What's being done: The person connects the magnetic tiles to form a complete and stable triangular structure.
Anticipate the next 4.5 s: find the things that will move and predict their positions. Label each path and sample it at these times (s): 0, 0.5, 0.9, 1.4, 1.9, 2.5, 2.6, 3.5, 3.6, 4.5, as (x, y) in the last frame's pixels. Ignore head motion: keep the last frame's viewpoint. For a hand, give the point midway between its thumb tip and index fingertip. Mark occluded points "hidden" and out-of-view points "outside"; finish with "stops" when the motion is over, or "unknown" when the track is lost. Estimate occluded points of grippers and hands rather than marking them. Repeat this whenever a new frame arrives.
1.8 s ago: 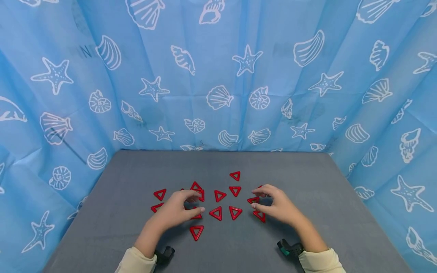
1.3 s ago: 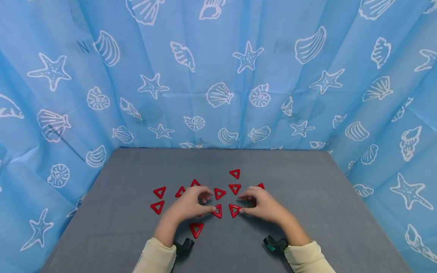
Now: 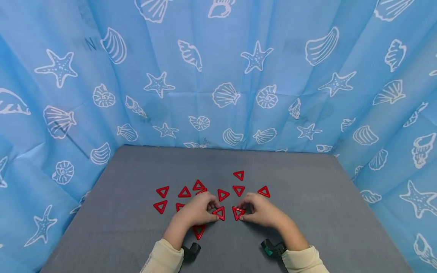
red and yellow triangular magnetic tile: (238, 213) (235, 213) (230, 214) (228, 212) (227, 211) (227, 212) (226, 213) (226, 212) stops
red and yellow triangular magnetic tile: (199, 215) (199, 215) (199, 215) (199, 215) (199, 215) (200, 211) (201, 211) (212, 206) (214, 207) (216, 211)
left hand: (223, 215) (224, 215) (224, 215) (224, 216) (211, 202) (203, 212) (204, 210) (215, 206) (216, 206) (219, 212)
right hand: (243, 214) (239, 214) (235, 215) (232, 213) (231, 213) stops

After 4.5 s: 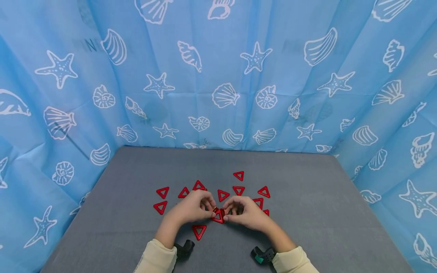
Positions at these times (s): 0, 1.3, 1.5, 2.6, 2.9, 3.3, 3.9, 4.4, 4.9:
red and yellow triangular magnetic tile: (216, 212) (218, 215) (218, 214) (218, 220) (219, 221) stops
red and yellow triangular magnetic tile: (266, 213) (266, 213) (266, 213) (260, 219) (256, 220) (249, 220) (235, 218) (230, 218) (230, 218)
left hand: (219, 212) (224, 215) (224, 215) (222, 220) stops
right hand: (228, 214) (257, 203) (261, 205) (271, 220) (267, 220) (259, 221) (245, 218) (240, 218) (240, 217)

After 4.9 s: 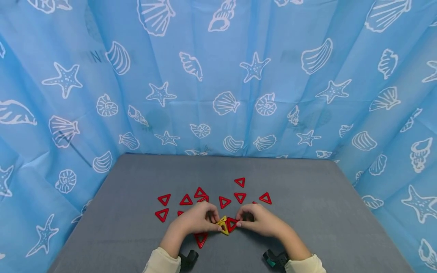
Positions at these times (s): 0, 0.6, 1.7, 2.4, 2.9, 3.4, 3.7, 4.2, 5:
left hand: (224, 227) (224, 227) (223, 226) (223, 225) (219, 219) (222, 209) (227, 205) stops
right hand: (241, 223) (232, 222) (229, 222) (240, 211) (256, 201) (253, 198) (247, 195) (247, 197) (242, 201)

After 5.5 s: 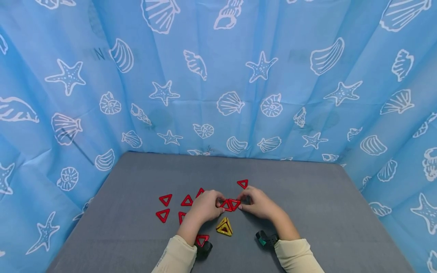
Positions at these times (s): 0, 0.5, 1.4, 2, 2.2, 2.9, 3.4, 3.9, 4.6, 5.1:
red and yellow triangular magnetic tile: hidden hidden (207, 197) (207, 202) (207, 202) (209, 205) (210, 204) (211, 201) (220, 200) (222, 202)
left hand: (230, 206) (230, 206) (218, 199) (210, 200) (210, 200) (212, 197) (214, 207) (217, 204) (224, 201) (226, 203)
right hand: (243, 205) (243, 203) (236, 203) stops

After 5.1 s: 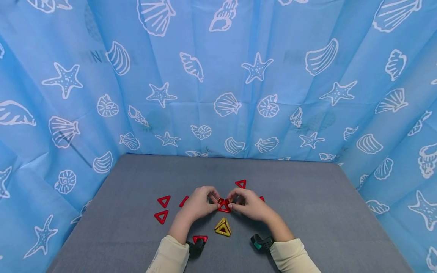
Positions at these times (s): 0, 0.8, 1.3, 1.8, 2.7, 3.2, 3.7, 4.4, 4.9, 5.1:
red and yellow triangular magnetic tile: (203, 191) (203, 191) (203, 191) (202, 193) (205, 200) (210, 205) (217, 207) (217, 207) (221, 207) (221, 208)
left hand: (224, 203) (223, 203) (209, 191) (211, 192) (211, 202) (216, 206) (221, 207) (217, 209) (223, 206) (223, 206)

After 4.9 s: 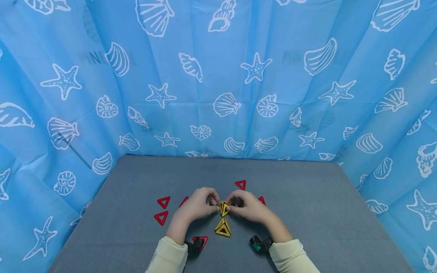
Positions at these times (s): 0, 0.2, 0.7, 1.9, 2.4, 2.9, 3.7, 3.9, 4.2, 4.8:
red triangular magnetic tile: (262, 200) (262, 200) hidden (260, 203) (262, 206) (262, 209) (264, 210) stops
left hand: (223, 206) (223, 206) (221, 205) (203, 202) (242, 213) (261, 212) (260, 216) stops
right hand: (231, 207) (231, 207) (235, 203) (265, 203) (265, 204) (268, 205) (270, 210) (271, 210) (272, 211) (273, 208)

